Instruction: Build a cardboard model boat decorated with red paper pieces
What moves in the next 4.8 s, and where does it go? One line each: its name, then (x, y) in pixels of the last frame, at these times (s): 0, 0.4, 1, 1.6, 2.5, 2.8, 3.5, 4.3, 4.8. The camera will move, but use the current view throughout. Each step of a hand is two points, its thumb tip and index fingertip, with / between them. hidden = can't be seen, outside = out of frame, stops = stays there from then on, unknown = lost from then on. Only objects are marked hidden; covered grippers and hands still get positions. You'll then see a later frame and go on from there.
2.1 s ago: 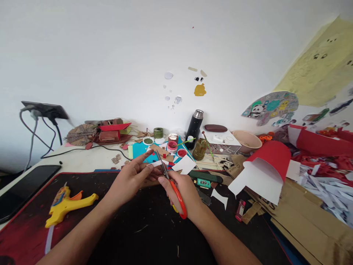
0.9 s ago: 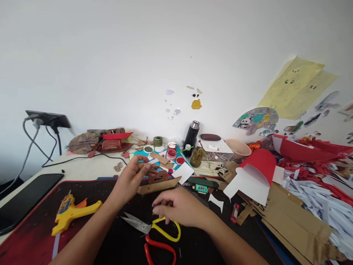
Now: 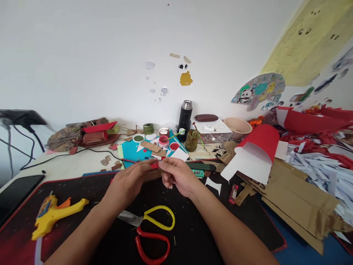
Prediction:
narrow red paper strip: (155, 165) (153, 166) (151, 168) (152, 169) (148, 169) (149, 169) (149, 168) (153, 194) (155, 201)
red paper strip with white back: (157, 163) (154, 164) (153, 167) (154, 168) (151, 168) (152, 169) (152, 167) (157, 159) (154, 162)
left hand: (148, 172)/(154, 169) (153, 164)/(149, 177) (153, 167)/(145, 177) (152, 169)/(147, 180) (149, 162)/(141, 176) (150, 166)/(144, 177) (150, 167)/(141, 179) (153, 189)/(145, 198) (152, 195)/(144, 206)
right hand: (158, 161)/(161, 168) (158, 161)/(162, 166) (154, 166)/(159, 169) (156, 169)/(160, 172) (154, 166)/(159, 169) (153, 167)/(158, 171) (154, 167)/(158, 172) (161, 158)/(164, 165) (158, 161)/(161, 167)

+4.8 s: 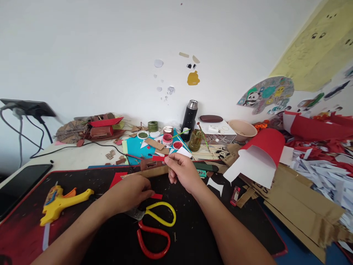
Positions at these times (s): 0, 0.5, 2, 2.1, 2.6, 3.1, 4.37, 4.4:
red paper strip with white back: (159, 158) (156, 162) (156, 165) (155, 166) (139, 148) (143, 157) (151, 157) (151, 157)
left hand: (154, 191)/(146, 201) (147, 163)/(145, 158) (153, 167)/(156, 166) (151, 166)/(153, 167) (137, 150)/(138, 154) (145, 156)/(146, 157) (149, 159)/(151, 159) (149, 159)/(151, 159)
right hand: (163, 157)/(165, 164) (160, 160)/(163, 166) (159, 164)/(160, 167) (159, 165)/(158, 168) (164, 160)/(163, 160) (160, 163)/(159, 158) stops

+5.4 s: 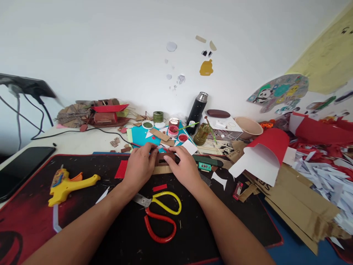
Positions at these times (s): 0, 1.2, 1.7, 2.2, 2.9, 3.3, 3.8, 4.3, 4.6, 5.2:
yellow hot glue gun: (67, 186) (58, 188) (48, 183) (117, 130) (175, 142) (170, 145) (173, 145) (174, 144) (176, 143) (167, 147)
red paper strip with white back: (158, 147) hidden hidden (16, 109) (132, 136) (138, 140) (136, 139) (127, 136) (128, 136) (140, 143)
right hand: (166, 156)/(166, 151) (71, 196)/(85, 178) (65, 190)/(67, 179) (123, 137)/(131, 145) (173, 142)/(162, 150) (165, 147)/(161, 161) (168, 146)/(164, 159) (170, 145)/(165, 158) (171, 144)/(165, 157) (161, 151)/(162, 168)

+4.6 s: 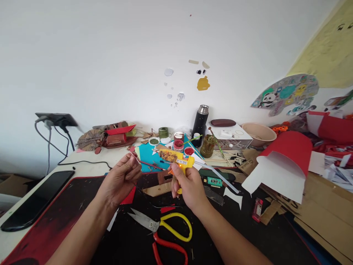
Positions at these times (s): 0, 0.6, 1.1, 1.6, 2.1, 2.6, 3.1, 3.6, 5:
yellow hot glue gun: (177, 160) (170, 165) (171, 164) (171, 164) (170, 165) (178, 160) (184, 172) (187, 179) (187, 175)
brown cardboard model boat: (160, 185) (160, 185) (160, 185) (160, 185) (160, 185) (160, 185) (156, 188) (159, 185) (147, 163)
red paper strip with white back: (134, 157) (145, 162) (146, 163) (147, 164) (146, 163) (148, 166) (151, 192) (156, 199) (151, 189)
left hand: (138, 157)/(134, 160) (147, 161)/(144, 166) (148, 162)/(145, 167) (149, 163)/(146, 167) (147, 161)/(144, 165) (151, 167)/(148, 168) (152, 189)/(152, 193) (155, 196)/(157, 200) (149, 186)/(151, 192)
right hand: (173, 162)/(170, 175) (165, 169)/(167, 186) (166, 168)/(168, 186) (166, 168)/(169, 186) (165, 170)/(169, 188) (172, 163)/(169, 171) (177, 175)/(174, 180) (180, 183)/(180, 191) (180, 178)/(180, 189)

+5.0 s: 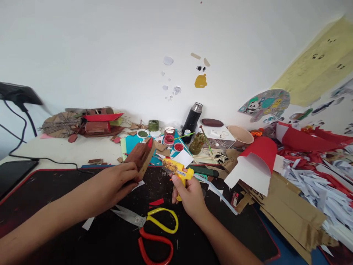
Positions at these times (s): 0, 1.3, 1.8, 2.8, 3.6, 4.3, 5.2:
yellow hot glue gun: (178, 172) (165, 171) (165, 167) (162, 166) (162, 167) (160, 169) (157, 174)
brown cardboard model boat: (142, 159) (136, 168) stops
red paper strip with white back: (139, 185) (131, 197) stops
left hand: (138, 182)/(139, 188) (128, 194)/(135, 197) stops
right hand: (172, 174)/(170, 184) (159, 175)/(166, 190) (157, 171)/(159, 183) (157, 170)/(157, 182) (156, 170)/(157, 183) (155, 173)/(156, 185) (153, 179)/(155, 187)

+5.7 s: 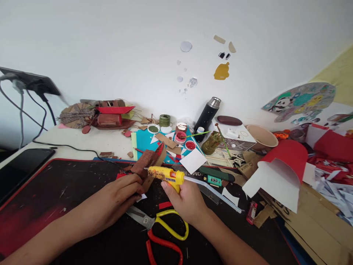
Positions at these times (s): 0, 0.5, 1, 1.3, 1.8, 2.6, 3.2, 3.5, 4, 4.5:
yellow hot glue gun: (167, 177) (167, 178) (170, 174) (172, 172) (173, 170) (176, 167) (176, 166) (176, 166) (181, 167) (165, 203)
red paper strip with white back: (142, 197) (142, 196) (143, 197) (142, 197) (143, 197) (143, 197) (143, 197) (143, 197) (140, 193) (132, 184)
left hand: (136, 194)/(144, 198) (136, 194)/(144, 198) (138, 193)/(145, 196) (137, 193)/(145, 197) (137, 194)/(145, 197) (138, 194)/(146, 197) (137, 194)/(146, 197) (137, 194)/(145, 197) (137, 189)/(142, 194) (132, 181)/(131, 185)
right hand: (162, 182)/(163, 188) (161, 184)/(164, 192) (165, 180)/(164, 184) (167, 177)/(164, 179) (168, 175)/(167, 181) (170, 170)/(168, 179) (168, 170)/(167, 176) (169, 170)/(167, 176) (177, 171)/(173, 183) (166, 203)/(162, 216)

